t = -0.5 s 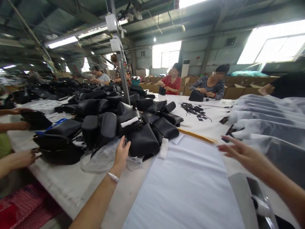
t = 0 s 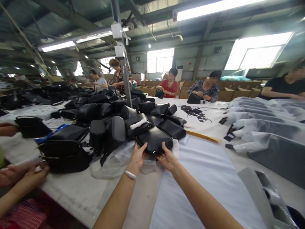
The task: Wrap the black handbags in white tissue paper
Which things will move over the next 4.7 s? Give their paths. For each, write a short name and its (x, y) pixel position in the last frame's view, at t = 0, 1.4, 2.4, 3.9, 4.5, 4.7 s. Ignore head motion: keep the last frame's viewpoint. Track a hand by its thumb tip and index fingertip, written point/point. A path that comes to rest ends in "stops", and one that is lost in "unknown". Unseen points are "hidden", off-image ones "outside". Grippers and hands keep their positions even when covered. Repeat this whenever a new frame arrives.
black leather handbag: (154, 141) (239, 212) (209, 188) (211, 189) stops
white tissue paper sheet: (195, 188) (195, 188) (195, 188) (195, 188) (198, 154) (199, 153)
left hand: (147, 143)/(143, 138) (179, 164)/(186, 166) (160, 171)/(152, 162) (201, 205)/(215, 190) (201, 209)/(211, 191) (202, 209)/(214, 192)
right hand: (163, 142)/(159, 145) outside/(252, 219) (237, 195)/(235, 185) (222, 154)/(216, 153) (208, 145)/(206, 147) (211, 142)/(208, 144)

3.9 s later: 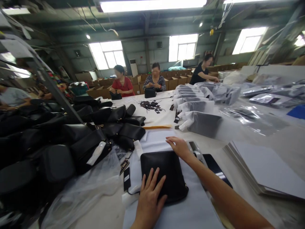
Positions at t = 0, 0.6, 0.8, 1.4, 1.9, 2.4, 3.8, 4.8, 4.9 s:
white tissue paper sheet: (164, 146) (157, 145) (156, 145) (161, 147) (159, 163) (161, 166) (167, 223) (165, 227) (166, 228)
left hand: (159, 193)/(165, 175) (162, 194)/(164, 177) (162, 195)/(166, 176) (146, 148)/(150, 148) (143, 170)/(147, 167) (146, 188)/(152, 183) (166, 196)/(167, 180) stops
right hand: (168, 141)/(165, 141) (162, 135)/(161, 137) (162, 133)/(161, 135) (172, 163)/(167, 160) (177, 165)/(167, 164) (183, 173)/(170, 169) (190, 224)/(188, 228) outside outside

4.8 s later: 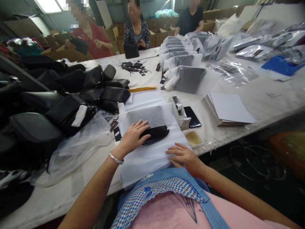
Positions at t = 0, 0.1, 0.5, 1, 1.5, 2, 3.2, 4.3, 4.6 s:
white tissue paper sheet: (151, 153) (151, 153) (150, 151) (151, 128) (147, 124) (147, 124) (154, 124) stops
left hand: (150, 136)/(150, 127) (150, 136)/(150, 127) (149, 132)/(150, 127) (144, 128)/(144, 127) (139, 123)/(139, 125) (133, 115)/(135, 113) (148, 126)/(148, 116) stops
right hand: (172, 161)/(169, 162) (171, 161)/(170, 164) (170, 146)/(167, 147) (159, 117)/(158, 117) (154, 118)/(154, 118) (153, 112)/(155, 113) (187, 112)/(185, 114) (185, 114)/(179, 115) (157, 114)/(159, 114)

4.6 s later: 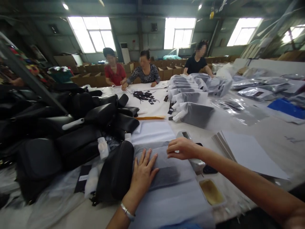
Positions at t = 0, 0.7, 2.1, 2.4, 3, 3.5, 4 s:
white tissue paper sheet: (162, 164) (162, 164) (162, 165) (162, 165) (156, 166) (157, 166) (160, 165)
left hand: (155, 168)/(157, 154) (155, 168)/(156, 154) (153, 166)/(156, 154) (152, 165)/(150, 151) (138, 161)/(136, 148) (137, 162)/(137, 150) (149, 161)/(146, 149)
right hand: (168, 157)/(169, 156) (177, 137)/(179, 135) (215, 172)/(209, 168) (195, 160)/(187, 160) (143, 158)/(146, 158) (142, 155)/(145, 142) (164, 179)/(158, 162)

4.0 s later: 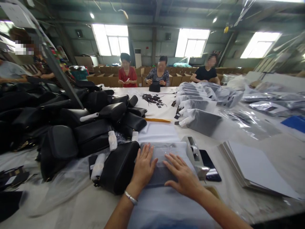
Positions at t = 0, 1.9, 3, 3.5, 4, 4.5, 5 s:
black leather handbag: (163, 165) (205, 128) (205, 118) stops
black leather handbag: (119, 167) (119, 167) (119, 167) (121, 173) (116, 174) (114, 168) (135, 148)
white tissue paper sheet: (165, 163) (200, 127) (203, 117) stops
left hand: (155, 159)/(152, 147) (181, 123)/(177, 117) (141, 161)/(140, 155) (106, 175)/(103, 167) (109, 186)/(107, 174) (83, 202)/(68, 196) (108, 179)/(77, 170)
right hand: (167, 178)/(163, 161) (216, 124)/(215, 120) (196, 126)/(198, 125) (155, 154)/(153, 144) (121, 162)/(135, 151) (118, 168)/(136, 142) (141, 168)/(161, 131)

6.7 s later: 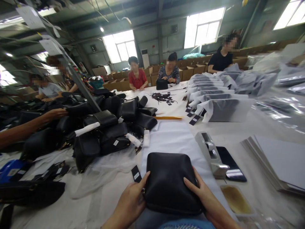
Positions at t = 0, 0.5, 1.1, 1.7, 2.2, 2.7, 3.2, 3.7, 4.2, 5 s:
black leather handbag: (172, 183) (170, 160) (168, 159) (169, 158) (170, 159) (171, 163) stops
white tissue paper sheet: (173, 143) (173, 143) (173, 143) (173, 143) (173, 143) (169, 135) (167, 133) (169, 134) (168, 134) (169, 150)
left hand: (142, 199)/(149, 172) (134, 181)/(141, 168) (151, 175)/(153, 162) (168, 175)/(172, 162) (165, 175)/(172, 162) (166, 178)/(172, 162) (169, 178)/(172, 162) (152, 140)/(160, 129) (150, 134)/(154, 131) (147, 161)/(150, 159)
right hand: (187, 176)/(191, 164) (184, 155)/(187, 146) (181, 157)/(185, 147) (228, 203)/(231, 195) (212, 162)/(212, 161) (172, 128)/(172, 125) (173, 125)/(172, 126) (181, 143)/(175, 142) (181, 145)/(178, 133) (191, 158)/(181, 155)

